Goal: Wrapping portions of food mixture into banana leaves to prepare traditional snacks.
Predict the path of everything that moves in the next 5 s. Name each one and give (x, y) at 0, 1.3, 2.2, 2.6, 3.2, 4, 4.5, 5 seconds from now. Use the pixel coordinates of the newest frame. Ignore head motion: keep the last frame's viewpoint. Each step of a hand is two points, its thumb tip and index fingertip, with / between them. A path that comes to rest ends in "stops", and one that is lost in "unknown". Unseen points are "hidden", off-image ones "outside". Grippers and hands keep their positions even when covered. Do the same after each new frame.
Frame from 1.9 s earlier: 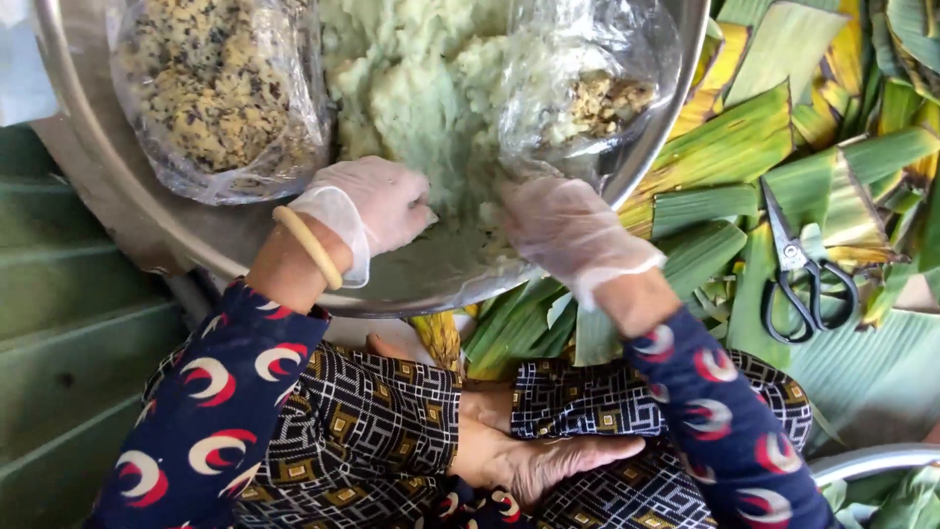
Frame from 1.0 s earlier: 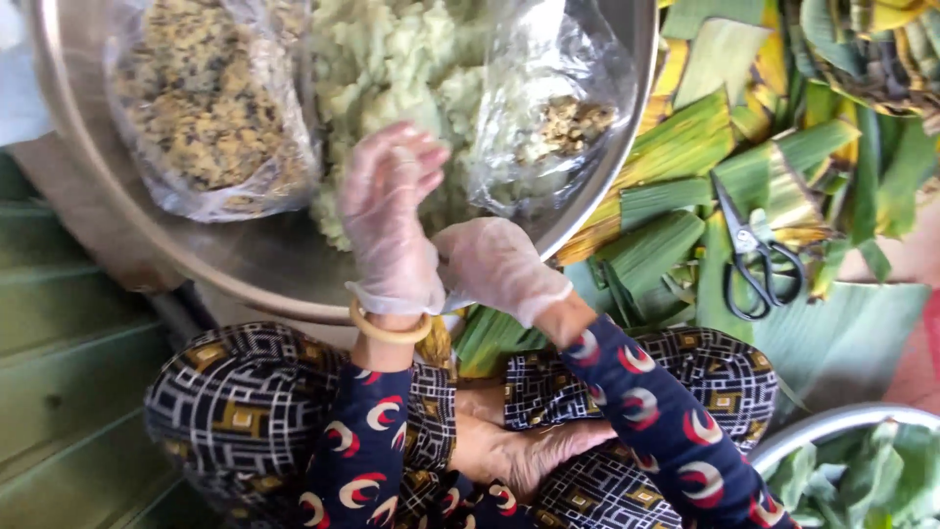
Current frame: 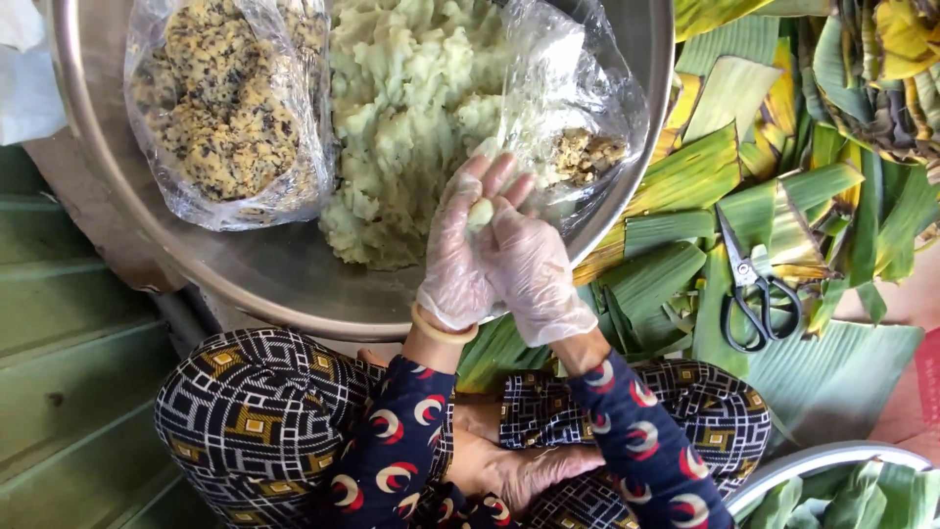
pale green dough portion: (480, 213) (473, 232) (507, 220) (497, 200) (492, 211) (483, 199) (501, 207) (514, 205)
left hand: (471, 180)/(484, 145) (435, 172)/(456, 164) (474, 171)/(515, 155) (449, 167)/(504, 147) (477, 171)/(493, 149) (464, 196)/(462, 140) (481, 204)/(495, 174) (504, 209)/(500, 153)
right hand: (473, 236)/(476, 227) (556, 240)/(544, 233) (568, 157)/(557, 153) (509, 231)/(496, 225) (482, 198)/(471, 193) (537, 222)/(550, 166) (512, 238)/(518, 193) (532, 221)/(529, 206)

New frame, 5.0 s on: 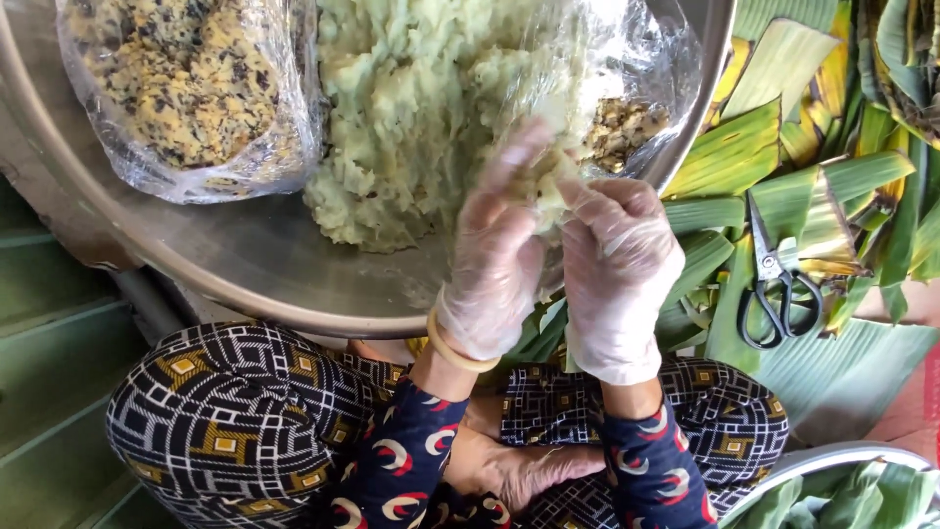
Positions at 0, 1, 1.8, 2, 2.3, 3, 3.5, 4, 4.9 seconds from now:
pale green dough portion: (546, 191) (661, 250) (817, 288) (835, 290) (721, 287) (765, 257) (669, 264) (663, 261) (626, 241)
cut green banana leaf piece: (699, 260) (699, 260) (699, 260) (695, 253) (715, 251) (802, 223) (678, 219) (690, 238) (632, 198)
left hand: (538, 200)/(536, 126) (654, 237)/(674, 139) (713, 312)/(664, 288) (687, 276)/(679, 260) (731, 275)/(711, 210) (778, 225)/(783, 205) (657, 207)/(654, 182) (656, 180)/(672, 219) (651, 198)/(629, 162)
right hand: (562, 209)/(562, 192) (641, 255)/(652, 215) (850, 284)/(864, 267) (898, 286)/(866, 263) (732, 258)/(722, 243) (755, 255)/(798, 194) (683, 305)/(707, 230) (735, 299)/(707, 222) (606, 307)/(619, 208)

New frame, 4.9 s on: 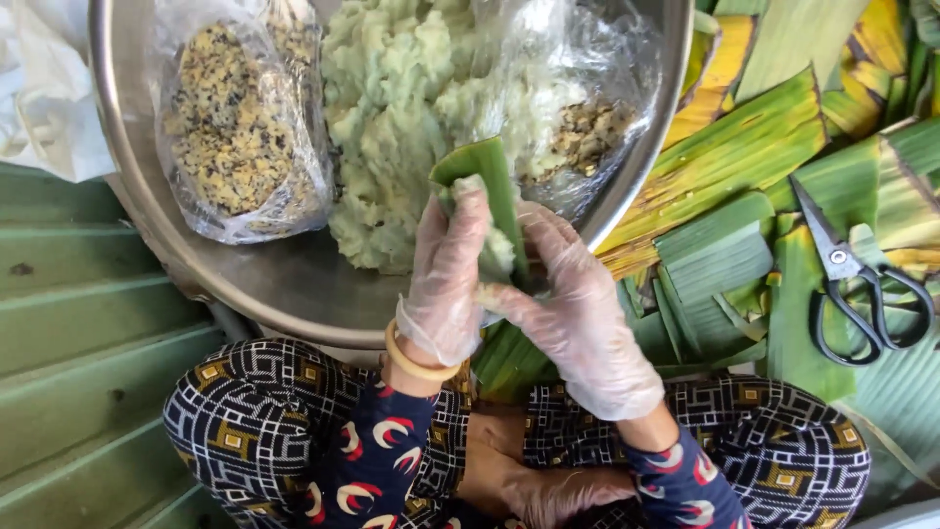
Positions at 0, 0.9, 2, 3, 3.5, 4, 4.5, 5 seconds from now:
cut green banana leaf piece: (485, 206) (470, 245) (704, 359) hidden hidden hidden hidden hidden
pale green dough portion: hidden hidden hidden hidden hidden hidden (373, 271) (384, 221)
left hand: (475, 205)/(490, 176) (425, 173)/(473, 223) (447, 268)/(457, 226) (191, 252)/(178, 225) (208, 247)/(204, 223) (290, 213)/(289, 186) (284, 215)/(284, 189) (366, 192)/(357, 155)
right hand: (482, 300)/(498, 215) (481, 267)/(484, 248) (713, 299)/(691, 287) (407, 231)/(421, 230) (395, 228)/(388, 221) (481, 237)/(488, 239) (390, 287)/(367, 274) (419, 245)/(389, 187)

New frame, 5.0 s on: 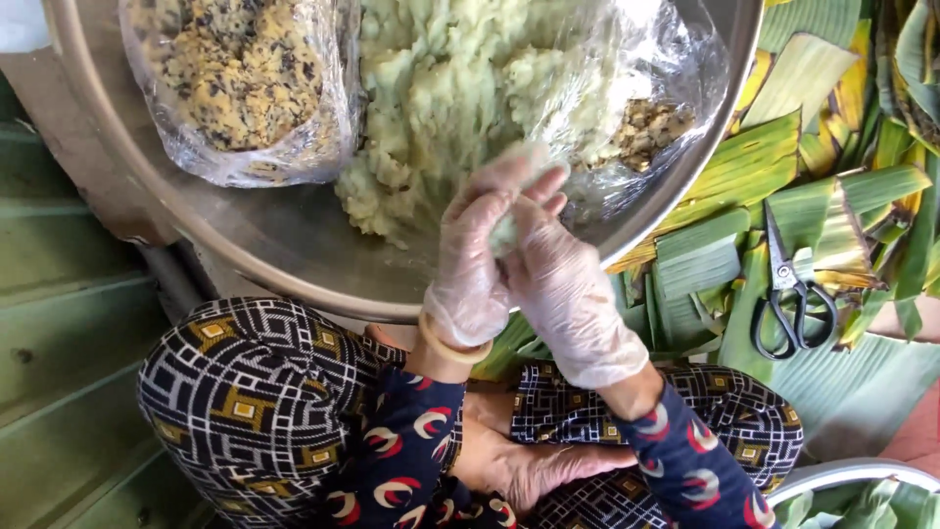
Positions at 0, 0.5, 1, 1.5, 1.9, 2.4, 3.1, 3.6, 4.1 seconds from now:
pale green dough portion: (504, 229) (526, 216) (524, 215) (535, 200) (514, 202) (527, 209) (539, 204) stops
pinch of brown speckled filling: hidden hidden hidden hidden hidden (647, 122) (619, 140) hidden hidden
left hand: (514, 195)/(516, 149) (529, 205)/(537, 185) (535, 202)/(538, 167) (547, 203)/(535, 156) (521, 194)/(525, 159) (536, 198)/(547, 173) (518, 189)/(538, 159) (495, 182)/(540, 152) (508, 185)/(540, 161)
right hand: (517, 259)/(505, 188) (534, 221)/(518, 214) (622, 157)/(627, 111) (578, 158)/(625, 139) (590, 159)/(609, 144) (662, 126)/(653, 100) (610, 154)/(601, 136) (562, 198)/(548, 204) (526, 223)/(518, 214)

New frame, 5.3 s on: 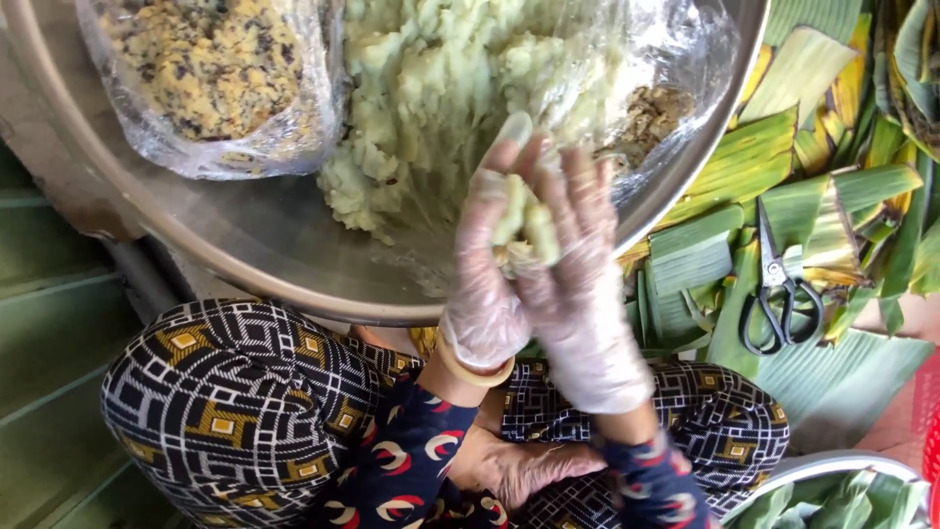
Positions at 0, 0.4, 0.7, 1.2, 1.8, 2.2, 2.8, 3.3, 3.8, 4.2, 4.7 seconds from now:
pale green dough portion: (521, 220) (528, 218) (533, 213) (540, 205) (542, 232) (518, 203) (542, 239) (522, 235) (544, 225) (569, 267) (830, 286)
left hand: (496, 200)/(516, 130) (508, 206)/(519, 157) (487, 209)/(507, 130) (501, 192)/(539, 121) (523, 189)/(550, 164) (505, 189)/(505, 130) (516, 181)/(551, 168) (496, 194)/(521, 183) (487, 187)/(495, 122) (564, 206)/(580, 137) (691, 268)/(731, 214)
right hand: (513, 257)/(540, 155) (522, 271)/(546, 194) (541, 210)/(520, 119) (532, 246)/(550, 217) (534, 244)/(529, 234) (541, 304)/(511, 241) (542, 263)/(539, 200) (658, 135)/(633, 76) (536, 208)/(540, 171) (553, 278)/(567, 218) (893, 294)/(864, 260)

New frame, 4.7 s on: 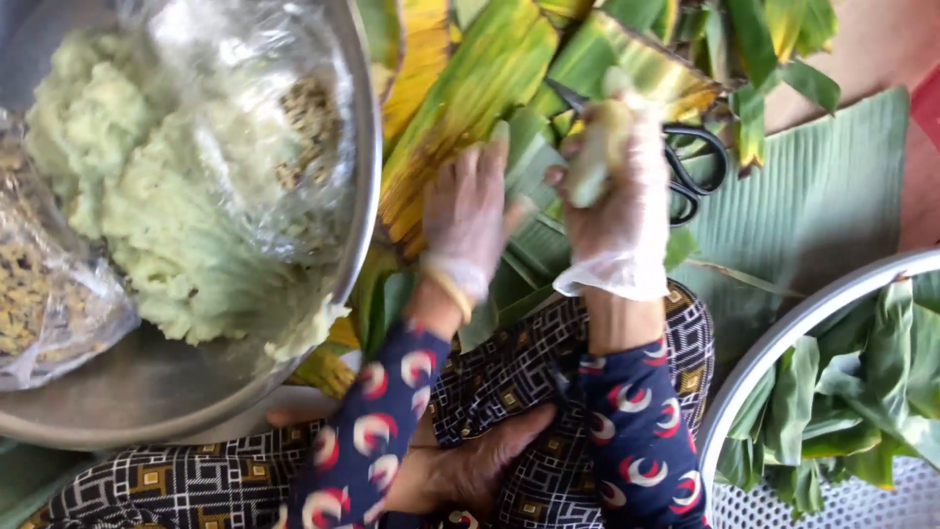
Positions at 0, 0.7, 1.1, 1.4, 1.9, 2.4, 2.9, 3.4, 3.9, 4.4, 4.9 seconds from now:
pale green dough portion: (599, 151) (490, 240) (485, 232) (483, 254) (383, 281) (366, 268) (338, 259) hidden hidden hidden hidden
cut green banana leaf piece: (529, 159) (432, 204) (411, 220) (419, 251) (389, 188) (375, 219) (351, 233) (321, 215) (345, 221) (310, 244) (299, 317)
left hand: (517, 199)/(498, 131) (444, 224)/(445, 235) (394, 231)/(384, 193) (379, 276)/(431, 214) (347, 245)/(376, 180) (300, 256)/(327, 207) (292, 256)/(299, 201) (247, 223)/(305, 191) (321, 234)/(283, 147) (271, 235)/(272, 183) (243, 252)/(248, 169)
right hand: (654, 122)/(626, 94) (497, 196)/(475, 175) (469, 212)/(461, 194) (468, 260)/(473, 187) (375, 272)/(364, 196) (369, 295)/(345, 221) (400, 315)/(336, 248) (332, 305)/(342, 204) (388, 222)/(390, 213) (320, 323)/(320, 233) (302, 296)/(279, 284)

